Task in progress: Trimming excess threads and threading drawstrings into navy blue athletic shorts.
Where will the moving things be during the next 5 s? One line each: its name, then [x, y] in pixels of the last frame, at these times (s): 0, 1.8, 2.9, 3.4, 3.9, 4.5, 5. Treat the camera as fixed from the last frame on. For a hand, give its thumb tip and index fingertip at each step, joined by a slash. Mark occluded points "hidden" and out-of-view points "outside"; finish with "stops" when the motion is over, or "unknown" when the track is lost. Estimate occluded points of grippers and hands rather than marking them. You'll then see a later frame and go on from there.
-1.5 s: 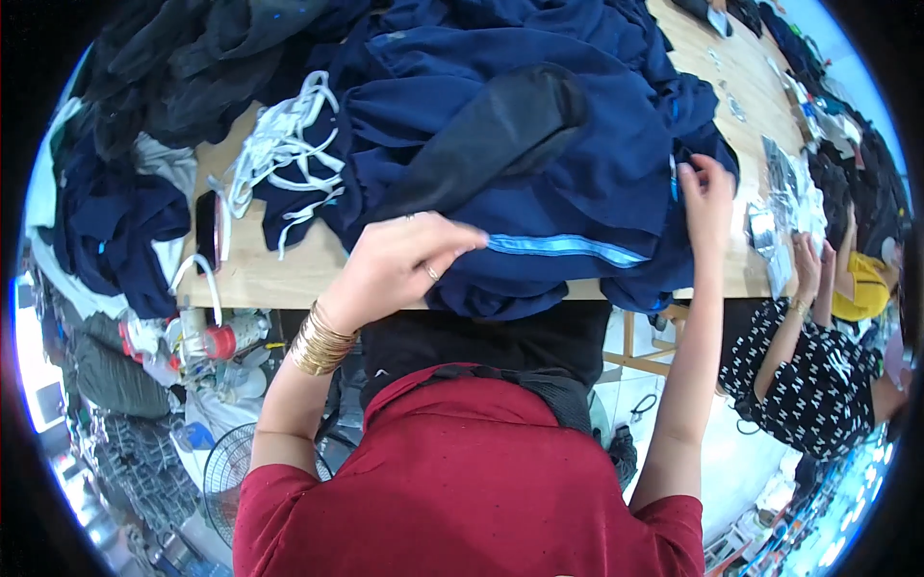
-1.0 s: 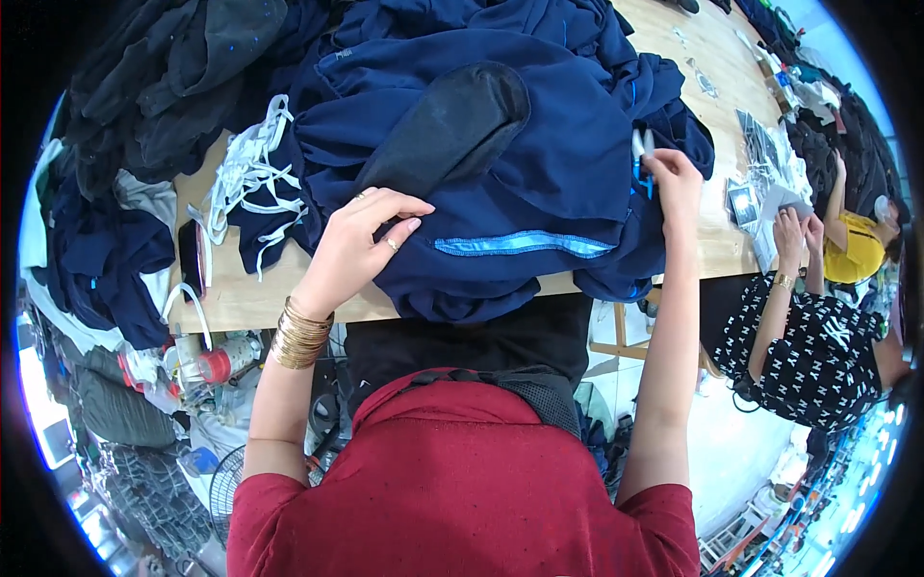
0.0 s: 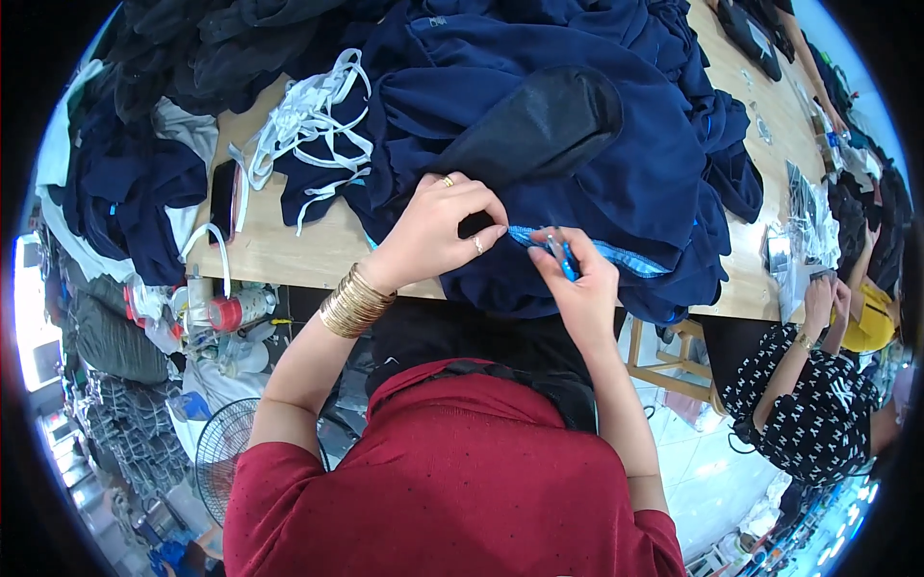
blue thread snips: [562, 255] [544, 244] [701, 169] [843, 104] [814, 206] [734, 331] [730, 280]
navy shorts with blue stripes: [549, 173] [551, 169] [549, 162] [593, 37] [583, 142] [580, 161] [584, 159]
left hand: [493, 233]/[494, 225] [504, 217]/[501, 211] [419, 111]/[398, 115] unknown
right hand: [534, 250]/[545, 235] [535, 245]/[555, 241] [685, 164]/[700, 150] unknown

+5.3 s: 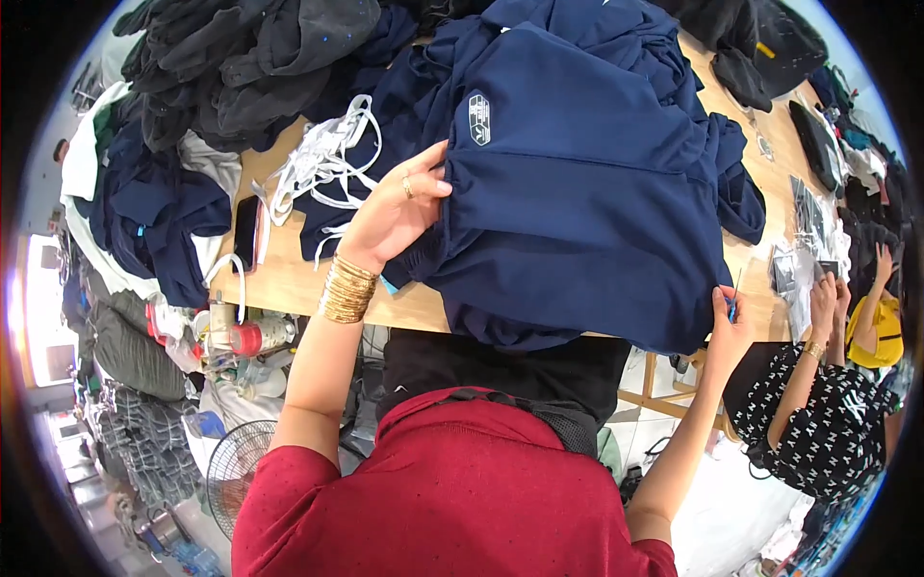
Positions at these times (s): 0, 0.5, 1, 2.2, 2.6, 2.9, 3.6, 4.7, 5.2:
blue thread snips: [733, 303] [683, 370] [752, 293] [686, 248] [857, 225] [722, 333] [710, 353] [720, 338] [735, 326]
navy shorts with blue stripes: [577, 195] [560, 211] [578, 219] [571, 241] [599, 172] [557, 225] [568, 237] [554, 231] [569, 234]
left hand: [441, 187]/[464, 144] [390, 207]/[392, 181] [389, 173]/[365, 126] [468, 125]/[459, 83] outside [381, 140]/[364, 149] [508, 313]/[527, 280] [382, 188]/[382, 184] [498, 159]/[483, 128]
right hand: [718, 290]/[720, 293] [668, 362]/[675, 357] [735, 280]/[737, 272] [676, 248]/[692, 236] [833, 192]/[834, 193] [711, 316]/[715, 309] [695, 333]/[706, 320] [696, 317]/[699, 318] [721, 309]/[721, 308]

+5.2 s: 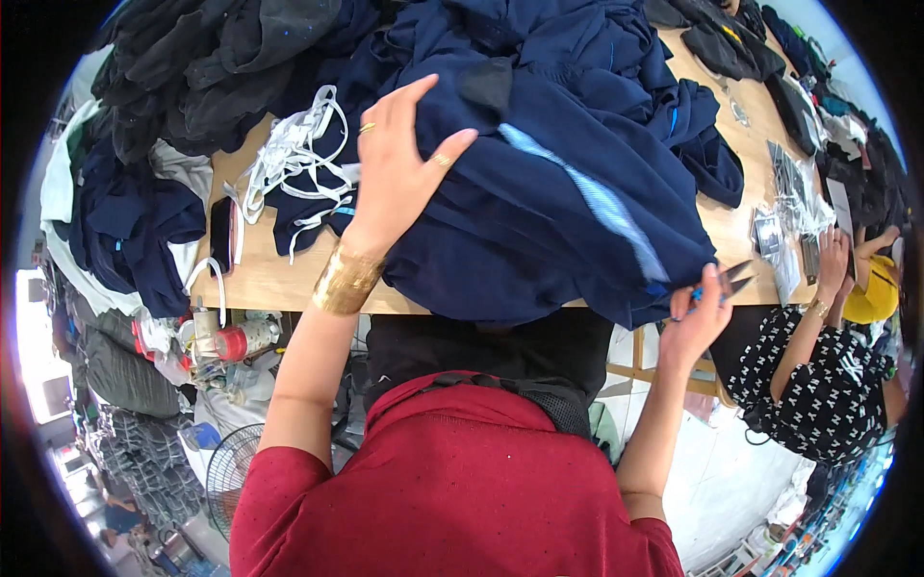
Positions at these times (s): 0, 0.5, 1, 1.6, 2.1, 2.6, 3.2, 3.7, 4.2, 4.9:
blue thread snips: [720, 284] [716, 305] [710, 309] [698, 318] [753, 357] [713, 291] [607, 165] [591, 199] [683, 243] [720, 170]
navy shorts with blue stripes: [541, 202] [549, 196] [533, 186] [535, 199] [545, 217] [539, 212] [528, 212] [520, 214] [538, 236] [512, 233]
left hand: [460, 129]/[443, 101] [510, 116]/[495, 87] [361, 176]/[351, 144] [338, 202]/[345, 199] [448, 251]/[434, 243] [417, 167]/[398, 168] [420, 227]/[413, 216] [420, 205]/[424, 194] [418, 196]/[407, 192] [336, 155]/[341, 128]
right hand: [704, 267]/[705, 267] [696, 287]/[697, 291] [696, 298]/[697, 298] [685, 307]/[686, 308] [762, 336]/[759, 335] [689, 282]/[705, 259] [559, 164]/[561, 170] [543, 203]/[551, 200] [643, 228]/[648, 211] [688, 159]/[691, 160]

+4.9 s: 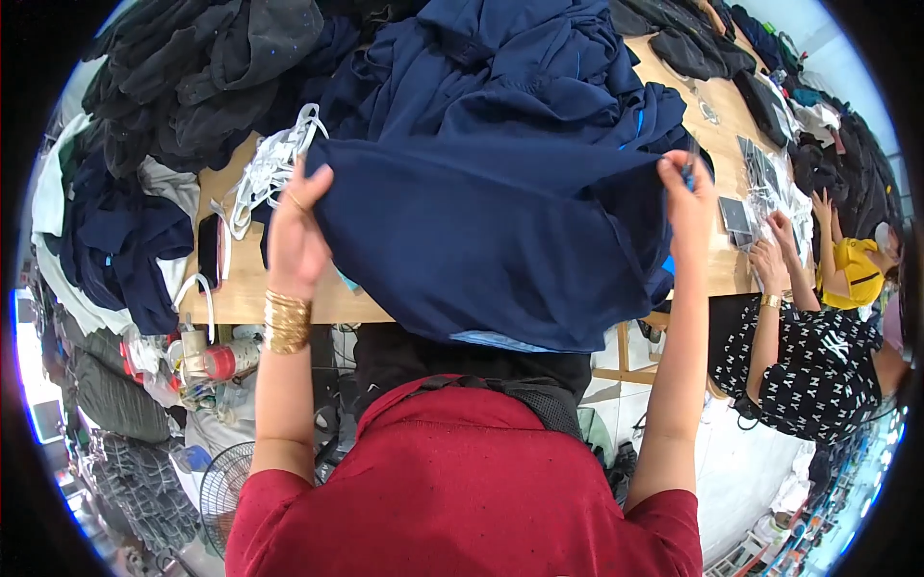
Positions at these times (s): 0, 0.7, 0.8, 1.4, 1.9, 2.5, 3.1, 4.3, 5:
blue thread snips: [689, 169] [577, 180] [571, 197] [562, 210] [563, 212] [562, 175] [555, 172] [537, 302] [697, 261]
navy shorts with blue stripes: [491, 238] [507, 222] [508, 224] [506, 229] [506, 225] [509, 225] [509, 224] [492, 247] [500, 248]
left hand: [324, 168]/[328, 143] [488, 152]/[500, 147] [515, 151]/[526, 146] [519, 174]/[518, 167] [526, 157]/[519, 154] [524, 154]/[522, 151] [524, 151]/[522, 151] [334, 168]/[323, 163] [269, 150]/[275, 129]
right hand: [657, 161]/[660, 162] [565, 178]/[584, 162] [554, 195]/[567, 191] [547, 206]/[561, 205] [551, 208]/[562, 205] [554, 172]/[565, 177] [544, 172]/[560, 175] [534, 302]/[535, 277] [686, 254]/[693, 245]

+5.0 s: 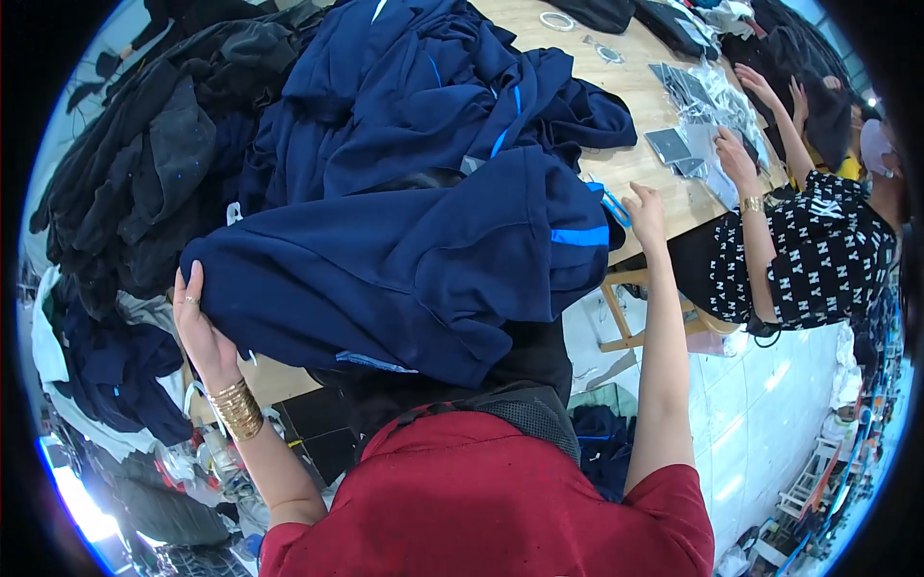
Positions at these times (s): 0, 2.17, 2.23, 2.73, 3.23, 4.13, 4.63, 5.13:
navy shorts with blue stripes: [419, 274] [342, 305] [295, 348] [489, 429] [498, 351] [147, 297] [96, 297] hidden
left hand: [192, 271]/[193, 250] [223, 304]/[230, 281] [153, 312]/[162, 280] [441, 459]/[512, 352] outside/[666, 574] [125, 204]/[149, 168] [228, 226]/[223, 218] [197, 260]/[192, 243]
right hand: [624, 199]/[628, 186] [538, 252]/[544, 254] [541, 266]/[541, 264] [406, 316]/[390, 297] [596, 329]/[594, 301] [766, 132]/[802, 120] outside [604, 6]/outside

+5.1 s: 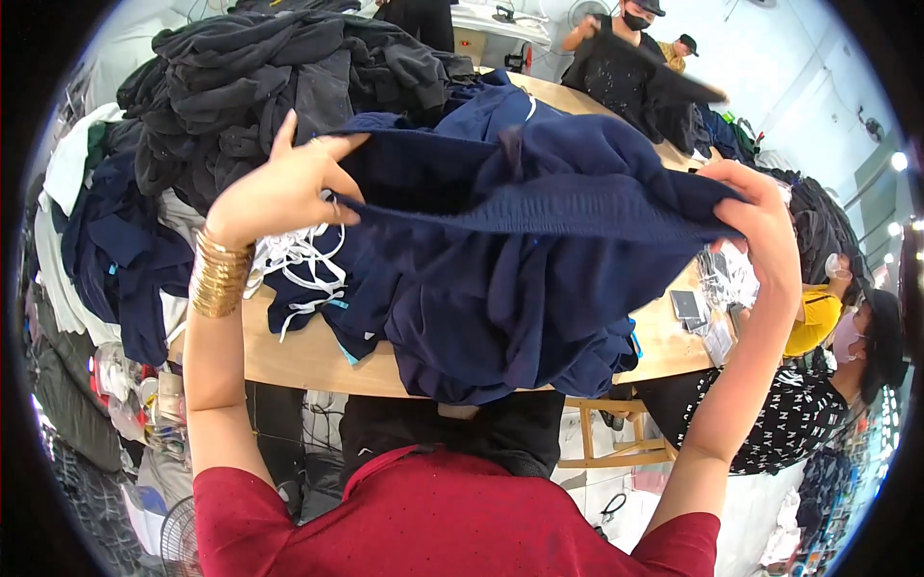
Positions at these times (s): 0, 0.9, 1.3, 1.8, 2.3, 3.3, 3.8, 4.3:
blue thread snips: hidden hidden hidden hidden hidden [629, 336] [646, 335] [673, 350]
navy shorts with blue stripes: [527, 231] [511, 241] [382, 430] [124, 163] [121, 218] [253, 252] stops
left hand: [351, 218]/[349, 200] [388, 192]/[411, 160] [504, 361]/[482, 312] unknown
right hand: [718, 224]/[694, 199] [762, 209]/[746, 169] [614, 320]/[592, 220] [622, 276]/[608, 248] [652, 335]/[639, 329] [629, 350]/[639, 350] [646, 353]/[647, 352] [686, 341]/[686, 328]

